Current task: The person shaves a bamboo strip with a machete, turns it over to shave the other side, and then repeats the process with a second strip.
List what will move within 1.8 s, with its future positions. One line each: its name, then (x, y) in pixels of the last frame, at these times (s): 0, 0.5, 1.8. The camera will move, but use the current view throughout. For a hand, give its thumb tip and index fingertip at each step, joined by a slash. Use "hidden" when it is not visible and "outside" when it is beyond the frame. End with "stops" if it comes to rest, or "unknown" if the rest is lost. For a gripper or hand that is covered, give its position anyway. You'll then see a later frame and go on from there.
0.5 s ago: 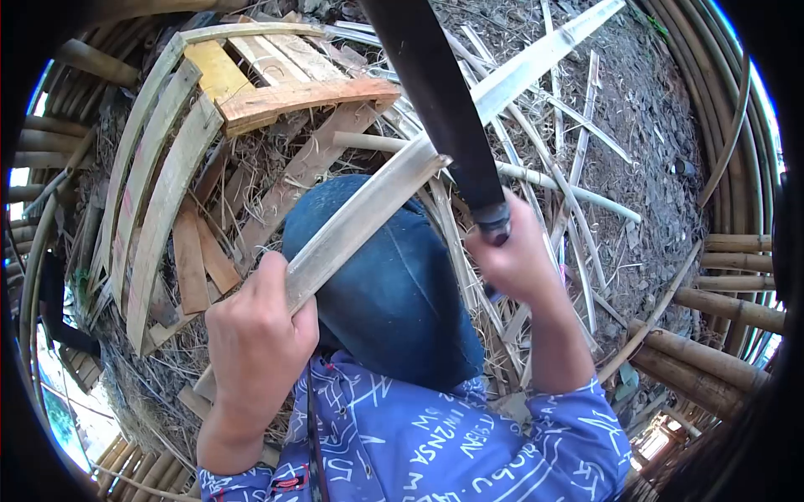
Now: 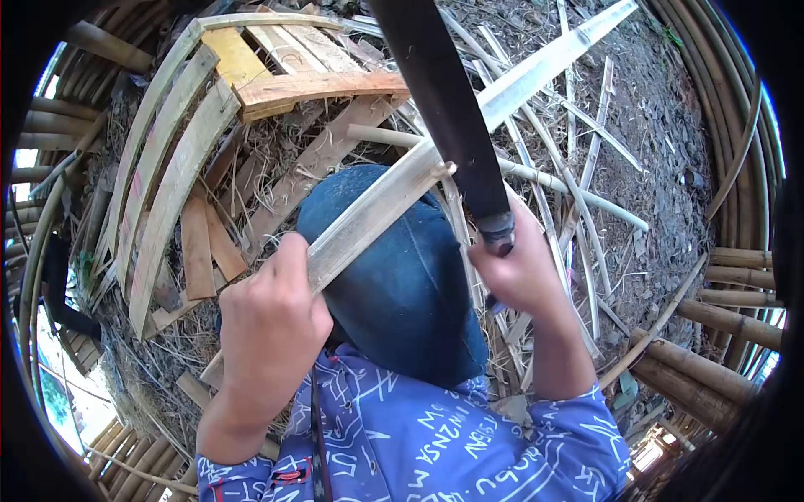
machete with dark blade: (452, 115) (449, 119) (446, 141)
long pale bamboo strip: (420, 169) (420, 182) (418, 195)
left hand: (305, 277)/(300, 260) (307, 264)/(307, 258) (313, 272)/(315, 233)
right hand: (479, 226)/(479, 206) (465, 241)/(473, 226) (480, 265)/(474, 225)

